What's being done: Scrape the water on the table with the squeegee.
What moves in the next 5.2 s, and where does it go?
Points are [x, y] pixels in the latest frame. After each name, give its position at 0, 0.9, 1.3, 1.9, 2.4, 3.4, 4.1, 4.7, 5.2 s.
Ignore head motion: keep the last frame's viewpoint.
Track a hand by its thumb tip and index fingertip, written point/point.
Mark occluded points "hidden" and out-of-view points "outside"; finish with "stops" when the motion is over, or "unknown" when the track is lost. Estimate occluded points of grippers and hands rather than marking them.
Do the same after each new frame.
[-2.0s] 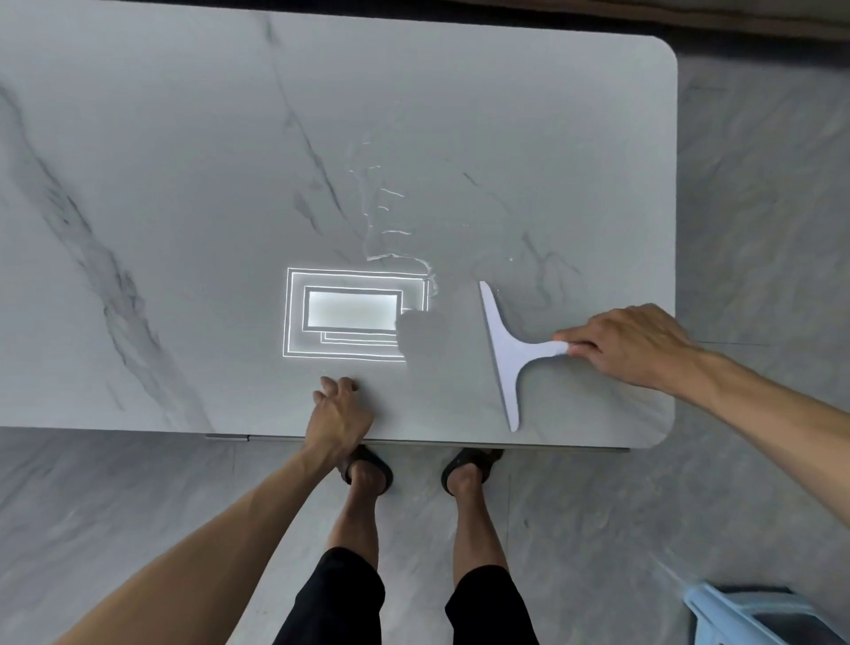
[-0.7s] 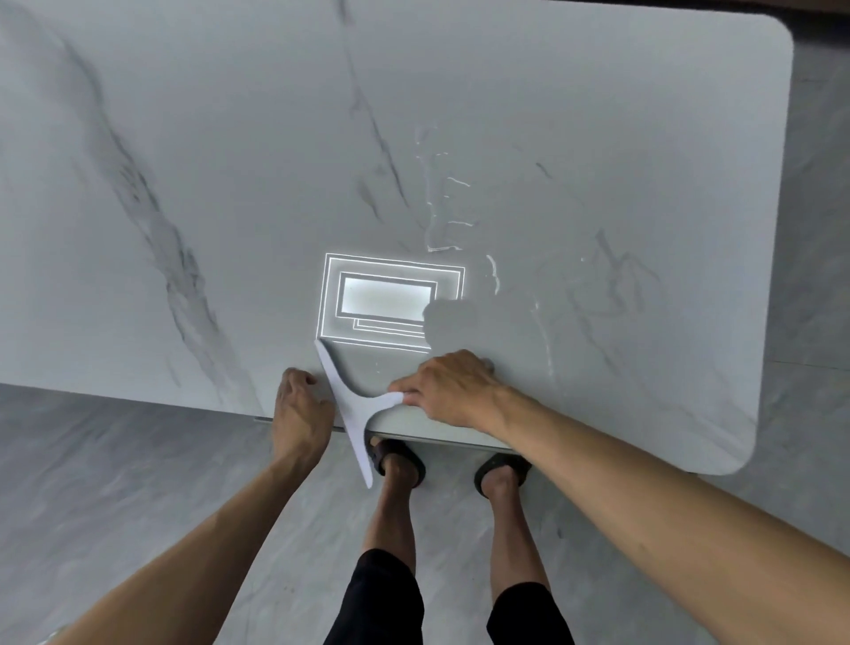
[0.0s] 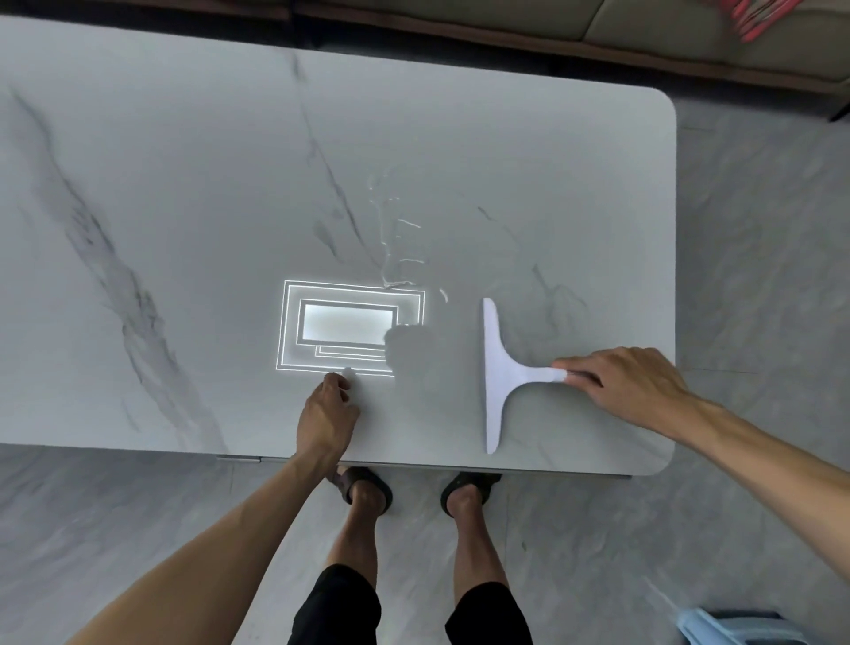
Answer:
white squeegee with grey handle: [514, 375] [414, 280] [537, 226] [375, 62] [544, 171] [466, 189] [436, 74] [548, 222] [583, 103]
left hand: [347, 405]/[344, 388] [317, 330]/[303, 311] [395, 267]/[336, 224] [386, 267]/[316, 225] [390, 269]/[317, 226] [363, 259]/[357, 244] [335, 242]/[327, 239] [433, 253]/[422, 218] [467, 248]/[447, 208]
right hand: [566, 371]/[549, 361] [458, 261]/[446, 262] [585, 204]/[567, 200] [415, 81]/[408, 75] [593, 189]/[574, 171] [517, 200]/[491, 180] [461, 97]/[458, 103] [601, 221]/[576, 200] [609, 132]/[602, 120]

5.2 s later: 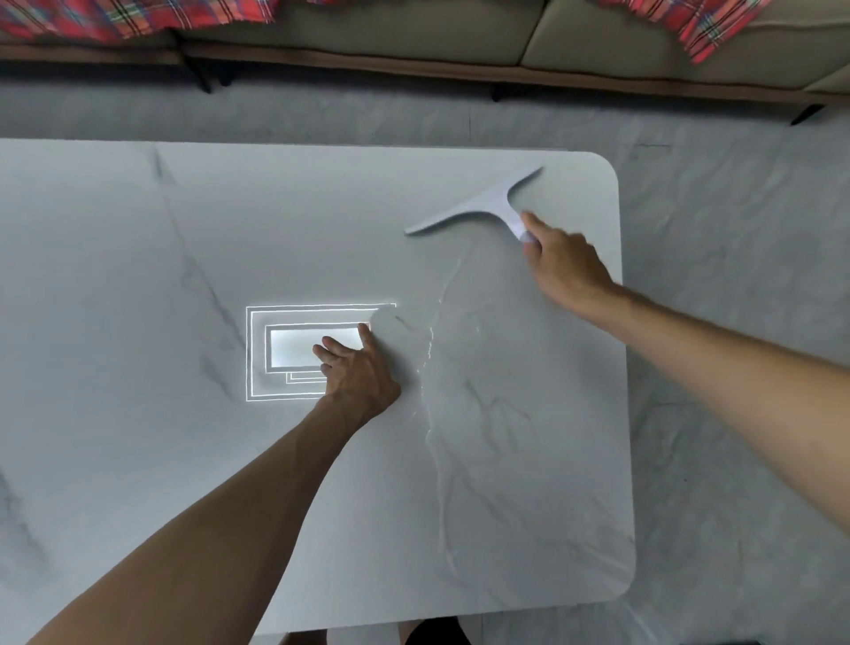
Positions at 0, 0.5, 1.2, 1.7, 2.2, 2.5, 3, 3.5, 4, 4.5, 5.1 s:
white squeegee with grey handle: [497, 203] [559, 191] [610, 213] [599, 280] [575, 411] [563, 277] [499, 381] [599, 315] [557, 465] [452, 383] [518, 526]
left hand: [380, 378]/[356, 324] [379, 373]/[352, 322] [375, 374]/[351, 323] [376, 371]/[351, 324] [354, 478]/[343, 423] [373, 481]/[343, 428] [376, 477]/[342, 430] [373, 477]/[343, 430] [368, 486]/[342, 431] [317, 553]/[317, 514] [376, 604]/[372, 583]
right hand: [529, 241]/[523, 219] [586, 214]/[582, 205] [621, 242]/[615, 244] [603, 326]/[593, 312] [586, 415]/[562, 435] [575, 299]/[551, 295] [535, 419]/[523, 381] [607, 330]/[593, 347] [568, 471]/[547, 479] [475, 426]/[468, 396] [569, 562]/[546, 519]

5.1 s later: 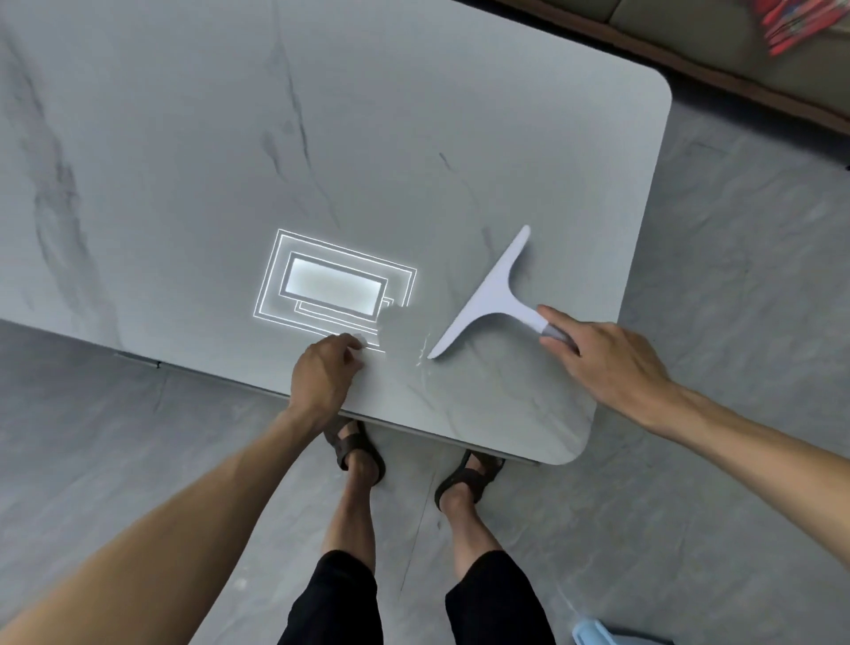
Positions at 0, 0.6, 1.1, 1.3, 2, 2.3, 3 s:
white squeegee with grey handle: [505, 302] [327, 389] [456, 372] [497, 370] [442, 422] [523, 376] [460, 361]
left hand: [355, 365]/[356, 351] [304, 399]/[292, 373] [363, 402]/[361, 369] [362, 399]/[363, 368] [381, 408]/[379, 379] [424, 407]/[424, 380] [403, 379]/[398, 355]
right hand: [541, 334]/[530, 306] [365, 380]/[347, 368] [504, 379]/[485, 359] [545, 377]/[524, 360] [483, 410]/[466, 399] [564, 367]/[542, 358] [503, 345]/[482, 336]

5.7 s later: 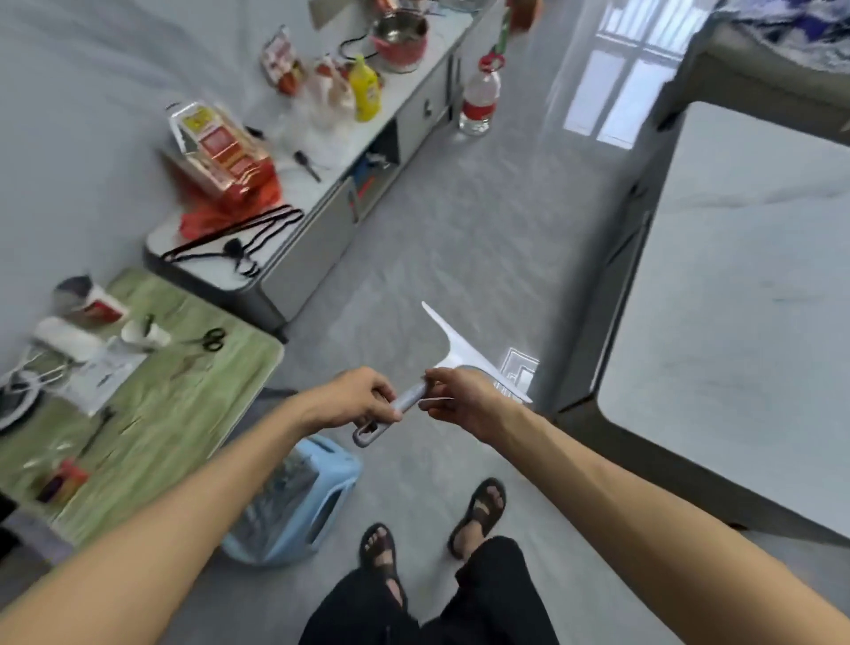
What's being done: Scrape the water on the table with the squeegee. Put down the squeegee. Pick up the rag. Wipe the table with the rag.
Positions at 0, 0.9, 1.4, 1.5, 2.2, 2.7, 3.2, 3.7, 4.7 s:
white squeegee with grey handle: [454, 362] [172, 464] [156, 425] [159, 426] [154, 428] [154, 428] [154, 428] hidden hidden
grey frayed rag: [275, 499] [275, 499] [275, 499] [275, 499] [274, 487] [254, 495] [384, 492] [572, 511] outside
left hand: [400, 420]/[397, 413] [108, 548]/[109, 538] [122, 486]/[123, 481] [121, 486]/[122, 481] [197, 479]/[204, 471] [223, 490]/[246, 461] [354, 534]/[357, 504] [640, 525]/[654, 507] [779, 394]/[783, 394]
right hand: [424, 377]/[425, 386] [144, 491]/[138, 503] [136, 450]/[131, 458] [134, 451]/[136, 456] [290, 475]/[308, 471] [237, 493]/[240, 487] [402, 557]/[424, 526] [664, 516]/[650, 521] outside

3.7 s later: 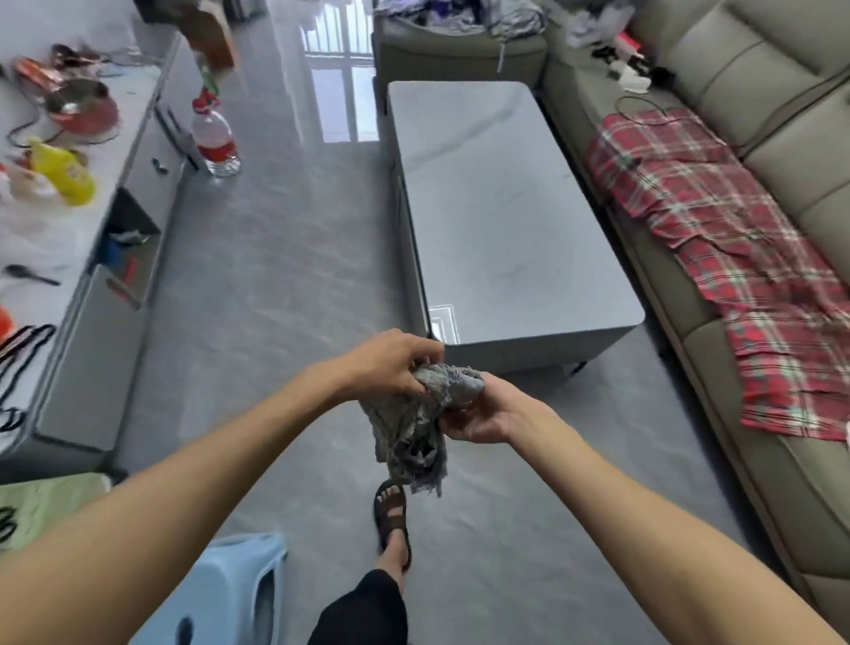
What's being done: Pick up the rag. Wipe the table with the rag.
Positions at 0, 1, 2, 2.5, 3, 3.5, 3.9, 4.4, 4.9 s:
grey frayed rag: [417, 419] [612, 260] [472, 292] [459, 318] [568, 304] [539, 317] [462, 342] [581, 315] [539, 322]
left hand: [430, 387]/[427, 367] [522, 257]/[524, 255] [432, 277]/[423, 279] [438, 294]/[426, 296] [483, 298]/[471, 292] [453, 287]/[444, 286] [451, 295]/[442, 291] [513, 301]/[503, 295] [511, 297]/[509, 294]
right hand: [447, 371]/[441, 380] [612, 239]/[610, 240] [452, 286]/[459, 286] [455, 323]/[444, 302] [559, 301]/[558, 289] [515, 298]/[533, 291] [462, 343]/[449, 324] [577, 309]/[580, 295] [530, 312]/[534, 292]

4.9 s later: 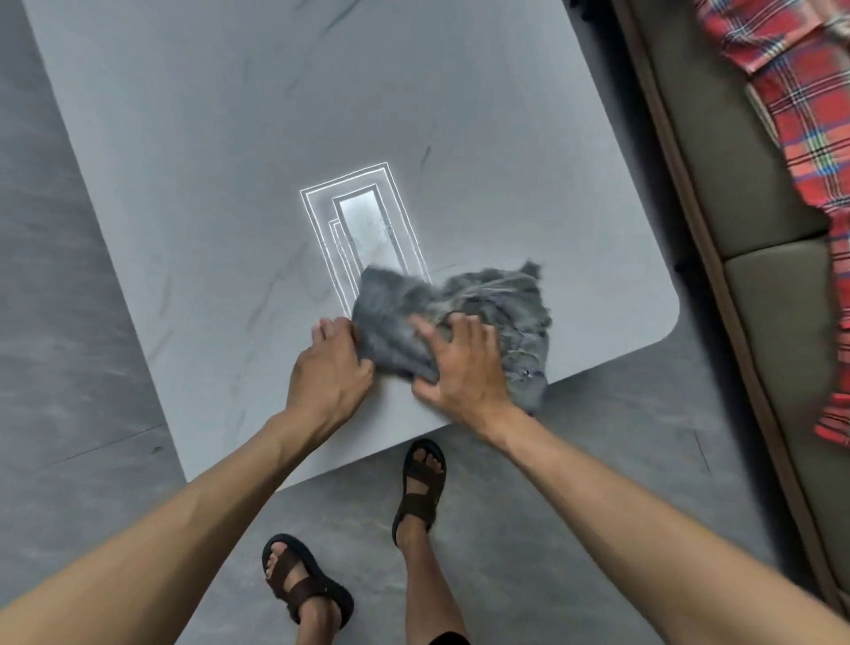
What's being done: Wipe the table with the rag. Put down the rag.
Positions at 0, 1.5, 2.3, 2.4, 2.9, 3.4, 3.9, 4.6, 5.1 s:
grey frayed rag: [458, 330] [548, 297] [598, 249] [507, 231] [413, 345] [242, 434] outside outside outside
left hand: [357, 357]/[354, 346] [320, 369]/[306, 346] [336, 337]/[337, 325] [293, 339]/[295, 325] [225, 433]/[217, 419] [116, 608]/[102, 574] outside outside outside
right hand: [413, 373]/[420, 315] [497, 317]/[542, 301] [535, 232]/[578, 228] [455, 231]/[499, 211] [425, 389]/[413, 338] [198, 467]/[235, 425] outside outside outside

